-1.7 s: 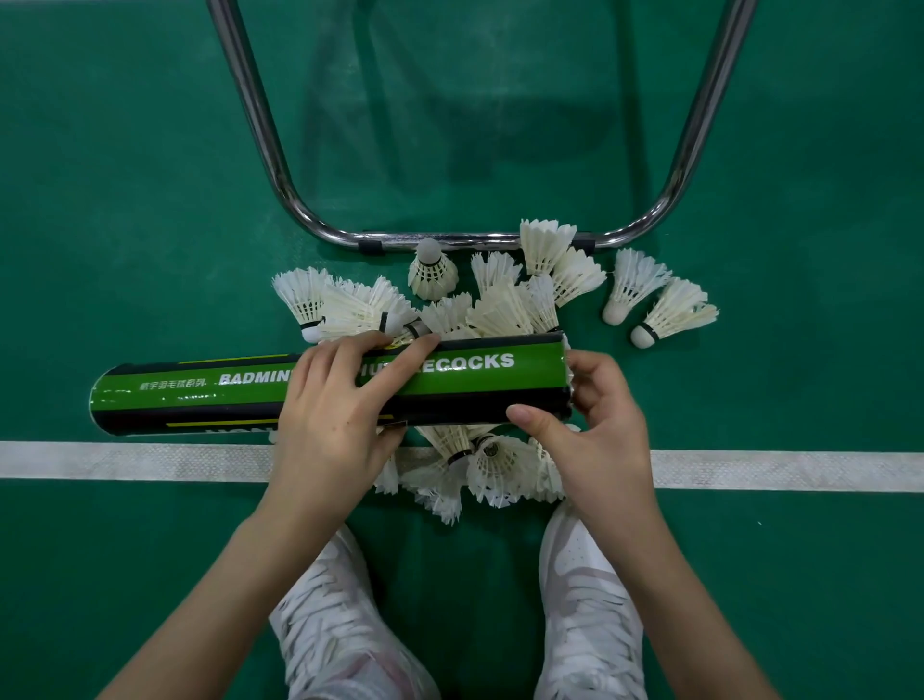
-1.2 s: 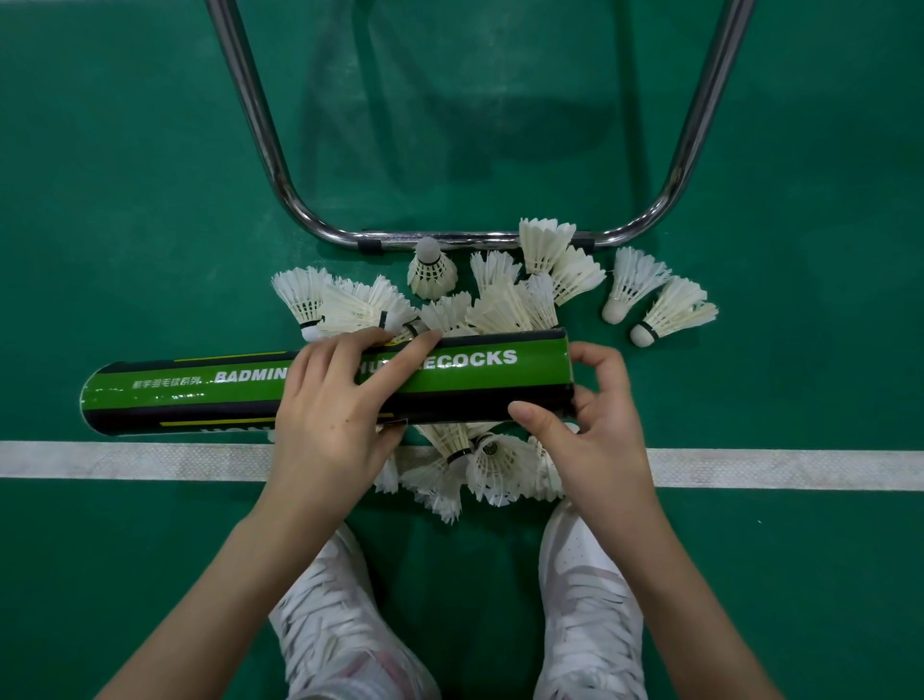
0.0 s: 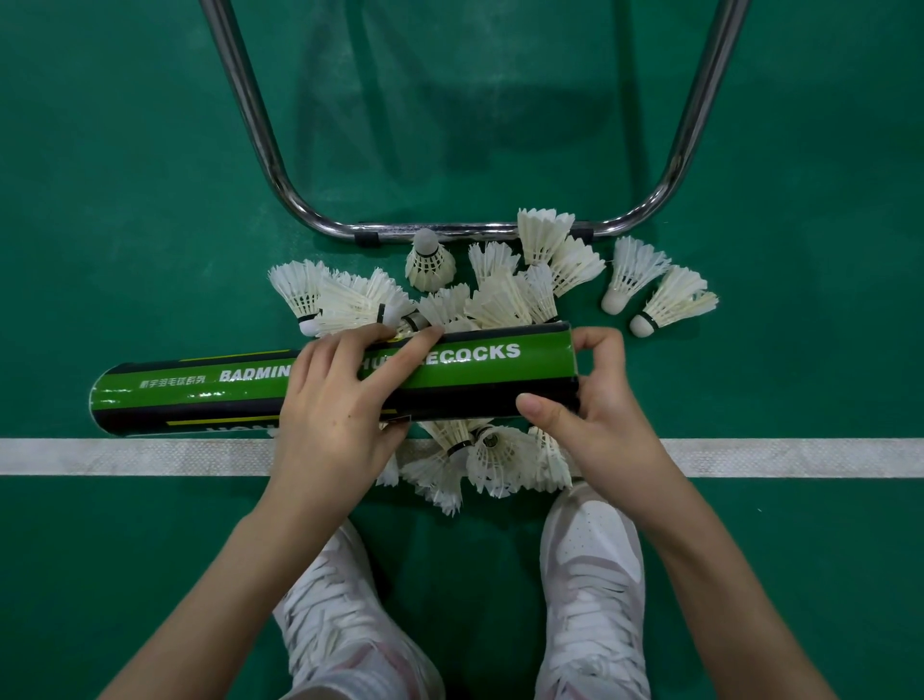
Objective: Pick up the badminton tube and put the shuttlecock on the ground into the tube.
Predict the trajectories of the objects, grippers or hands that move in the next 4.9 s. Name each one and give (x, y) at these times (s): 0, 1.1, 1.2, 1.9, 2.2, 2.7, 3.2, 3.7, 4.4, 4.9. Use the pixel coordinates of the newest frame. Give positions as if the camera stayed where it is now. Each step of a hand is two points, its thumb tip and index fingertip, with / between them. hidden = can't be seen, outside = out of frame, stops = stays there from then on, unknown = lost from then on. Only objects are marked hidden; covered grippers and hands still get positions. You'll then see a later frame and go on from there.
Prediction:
green and black shuttlecock tube: (335, 381) (280, 390) (284, 390) (312, 391) (314, 394) (315, 396) (349, 401) (350, 400) (348, 398) (362, 403)
white feather shuttlecock: hidden (540, 366) (544, 368) (591, 359) (596, 350) (600, 360) (576, 379) hidden hidden hidden
left hand: (398, 413)/(423, 321) (358, 411)/(363, 322) (361, 412)/(367, 321) (376, 414)/(382, 324) (379, 418)/(384, 330) (384, 421)/(392, 333) (407, 433)/(427, 343) (406, 433)/(429, 342) (406, 427)/(430, 340) (420, 435)/(441, 350)
right hand: (510, 391)/(550, 352) (544, 387)/(559, 356) (554, 384)/(569, 359) (623, 369)/(601, 340) (592, 362)/(586, 334) (573, 397)/(606, 344) (494, 418)/(567, 322) (495, 420)/(586, 316) (500, 419)/(578, 300) (509, 423)/(571, 295)

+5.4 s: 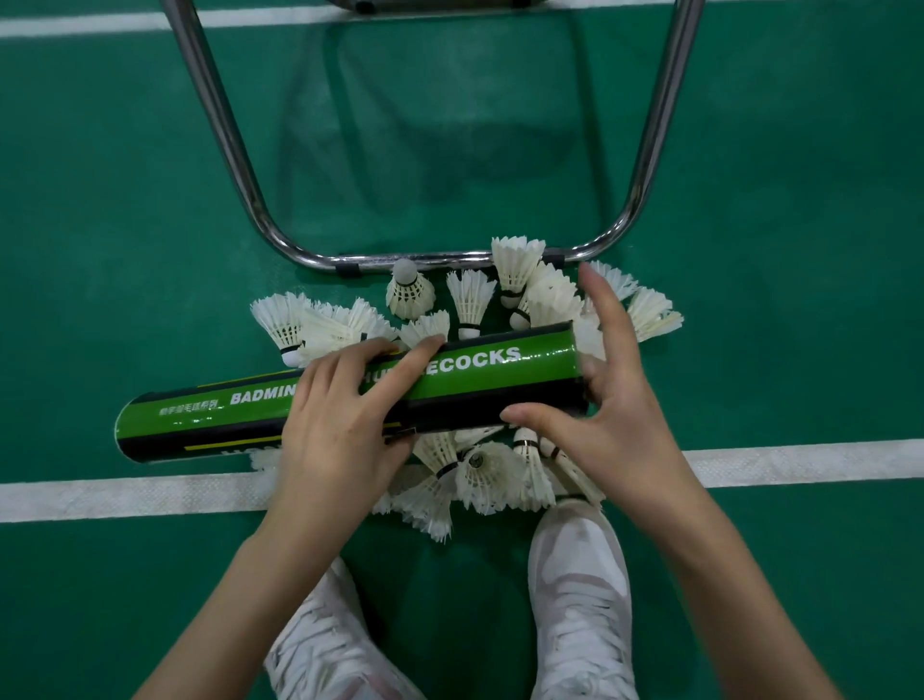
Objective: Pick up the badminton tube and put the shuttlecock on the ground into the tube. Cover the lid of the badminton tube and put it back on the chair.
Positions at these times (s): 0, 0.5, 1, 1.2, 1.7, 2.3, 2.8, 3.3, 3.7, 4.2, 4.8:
green and black shuttlecock tube: (352, 395) (262, 261) hidden hidden hidden hidden hidden hidden hidden hidden hidden
left hand: (410, 429)/(425, 333) (375, 311)/(373, 136) unknown
right hand: (500, 406)/(583, 258) (644, 207)/outside unknown

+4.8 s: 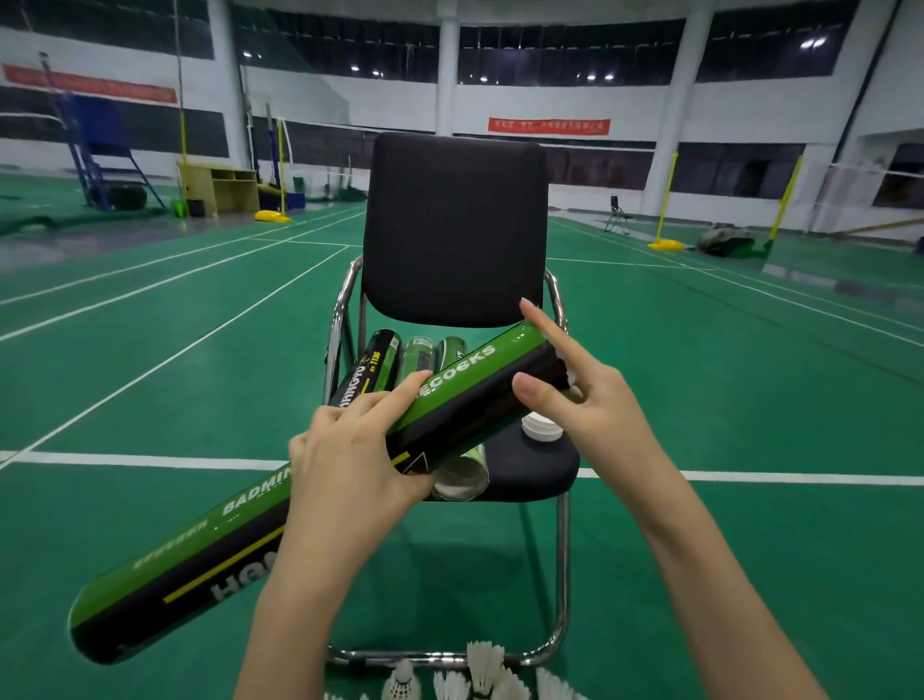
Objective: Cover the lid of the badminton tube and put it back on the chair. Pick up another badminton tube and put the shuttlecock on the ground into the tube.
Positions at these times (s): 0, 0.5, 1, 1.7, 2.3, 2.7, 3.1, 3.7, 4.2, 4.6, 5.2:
green and black shuttlecock tube: (326, 488) (322, 517) (333, 528) (334, 539) (388, 480) (560, 350) (516, 403) (490, 428) (473, 415) stops
green and gray shuttlecock tube: (458, 447) (458, 447) (458, 447) (458, 447) (458, 447) (458, 447) (458, 447) (458, 447) (458, 447) (424, 438) (434, 434)
white plastic tube lid: (556, 357) (559, 362) (550, 365) (536, 370) (609, 408) (699, 389) (569, 442) (511, 484) stops
left hand: (444, 462)/(424, 357) (452, 480)/(428, 368) (451, 494)/(417, 380) (454, 510)/(421, 389) (474, 503)/(429, 380) (388, 465)/(407, 432) (373, 462)/(396, 443) (374, 519)/(396, 499) (392, 548)/(412, 531) (411, 543)/(417, 510) (442, 530)/(421, 487)
right hand: (510, 381)/(519, 294) (484, 418)/(515, 303) (477, 399)/(494, 288) (487, 410)/(486, 310) (599, 461)/(578, 370) (636, 393)/(700, 348) (529, 455)/(559, 407) (505, 499)/(508, 454) (467, 503)/(483, 436) (462, 497)/(455, 442) (460, 471)/(483, 417)

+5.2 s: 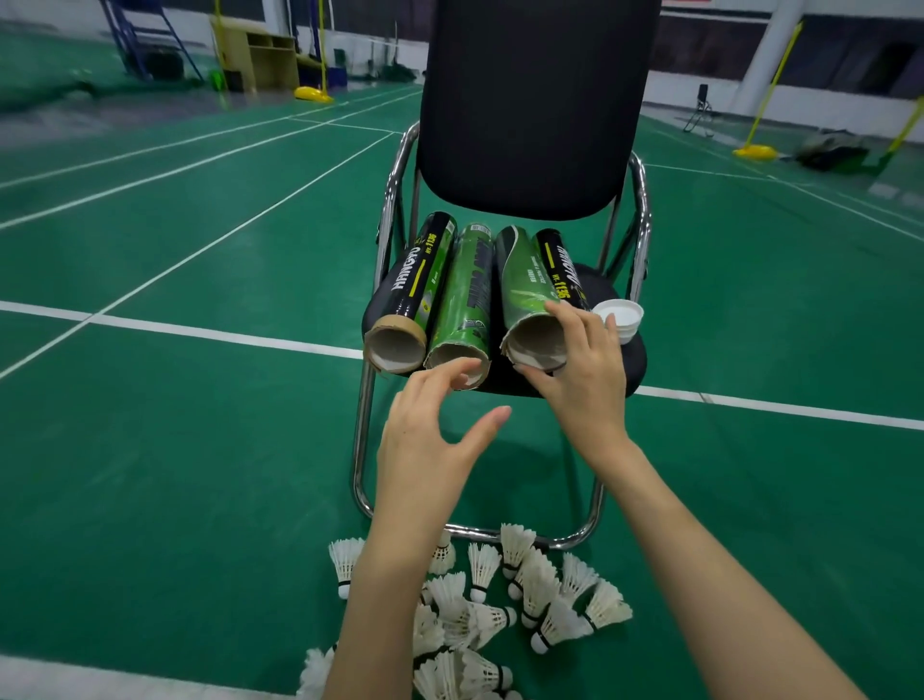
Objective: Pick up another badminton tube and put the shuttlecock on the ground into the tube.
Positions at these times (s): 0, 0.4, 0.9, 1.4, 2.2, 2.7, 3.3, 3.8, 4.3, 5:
green and gray shuttlecock tube: (525, 292) (560, 260) (589, 247) (527, 307) (422, 533) (368, 590) (357, 638) (370, 639) (375, 634) (398, 615)
white feather shuttlecock: (559, 626) (559, 626) (559, 626) (559, 626) (559, 626) (559, 626) (555, 619) (565, 626) (519, 594) hidden
left hand: (508, 410)/(488, 363) (553, 442)/(493, 327) (603, 444)/(543, 289) (620, 439)/(569, 283) (534, 556)/(523, 459) (445, 597)/(427, 522) (429, 645)/(418, 574) (436, 653)/(426, 577) (440, 651)/(430, 575) (448, 643)/(443, 570)
right hand: (520, 359)/(553, 303) (546, 332)/(606, 267) (650, 332)/(749, 247) (740, 426)/(744, 301) (598, 549)/(568, 466) (527, 559)/(525, 540) (561, 613)/(571, 599) (566, 623)/(583, 649) (530, 590)/(528, 613) (472, 620)/(490, 582)

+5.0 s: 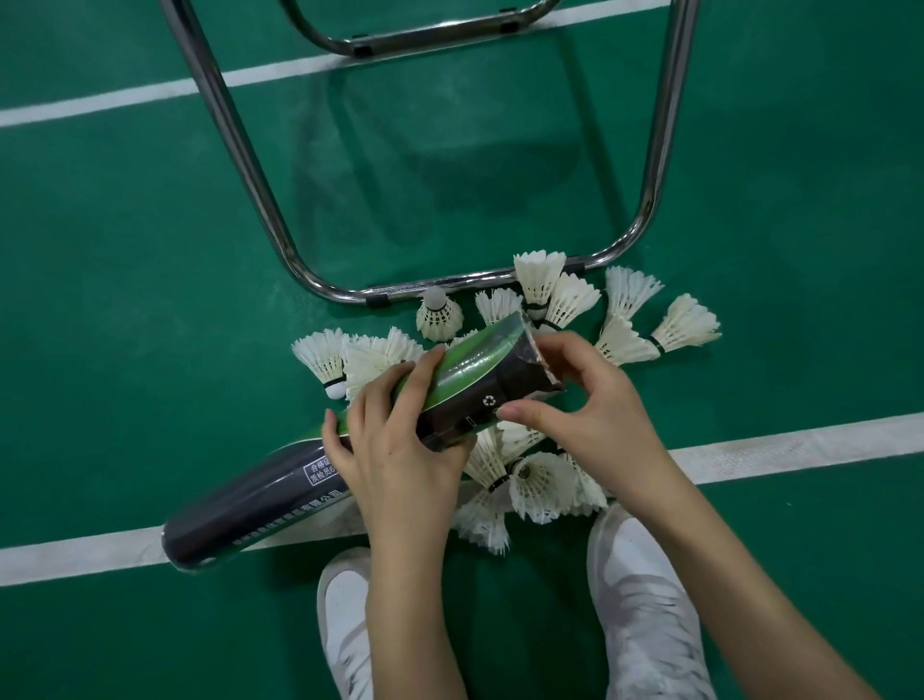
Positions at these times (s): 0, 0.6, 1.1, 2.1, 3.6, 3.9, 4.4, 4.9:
green and gray shuttlecock tube: (365, 445) (369, 443) (371, 441) (391, 422) (402, 424) stops
cream feather shuttlecock: (621, 345) (621, 345) (621, 345) (617, 348) (583, 348) (589, 358) hidden hidden
left hand: (471, 431)/(435, 349) (473, 433)/(442, 351) (480, 435)/(452, 348) (491, 420)/(454, 331) (493, 423)/(459, 335) (499, 423)/(462, 333) (496, 427)/(465, 337) (497, 429)/(469, 338)
right hand: (494, 406)/(512, 347) (503, 410)/(519, 370) (506, 411)/(504, 369) (615, 348)/(644, 311) (524, 386)/(560, 345) (532, 381)/(552, 340) (530, 385)/(527, 356) (534, 386)/(533, 360)

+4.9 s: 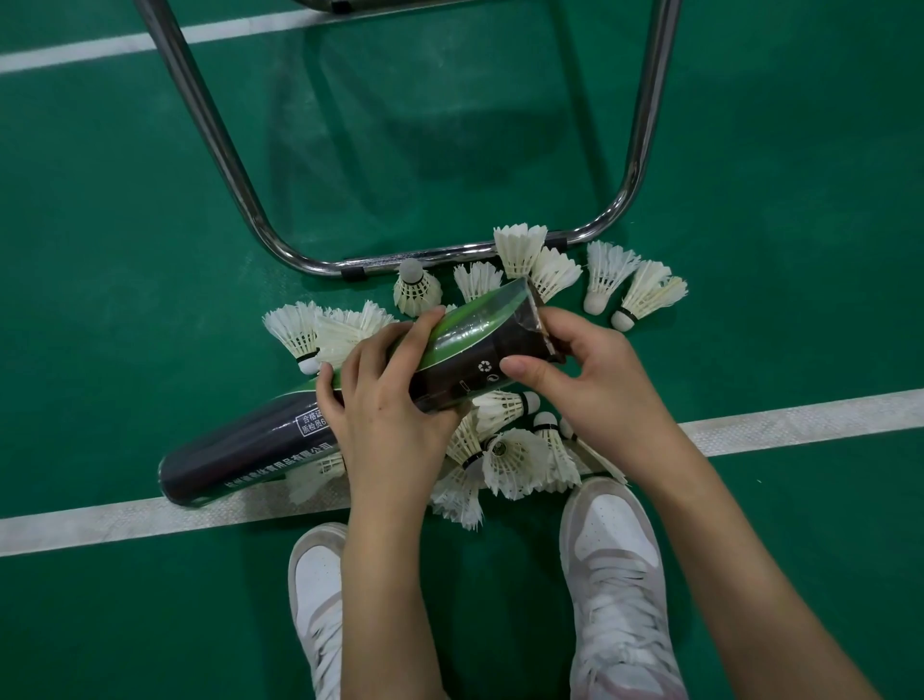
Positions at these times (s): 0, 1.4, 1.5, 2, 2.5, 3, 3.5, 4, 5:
green and gray shuttlecock tube: (364, 397) (378, 390) (380, 391) (378, 398) (371, 397) (382, 389) (387, 386) stops
white feather shuttlecock: (648, 294) (644, 299) (641, 306) (636, 278) (600, 295) (578, 303) hidden hidden hidden
left hand: (463, 403)/(434, 308) (489, 391)/(453, 293) (492, 391)/(453, 293) (484, 402)/(446, 304) (479, 400)/(446, 301) (485, 397)/(454, 296) (483, 397)/(454, 298) (489, 393)/(460, 295) (491, 396)/(462, 297)
right hand: (497, 358)/(494, 329) (632, 302)/(661, 270) (635, 307)/(659, 280) (637, 285)/(661, 265) (577, 336)/(603, 289) (506, 372)/(550, 307) (511, 367)/(548, 308) (515, 366)/(553, 303) (519, 378)/(552, 317)

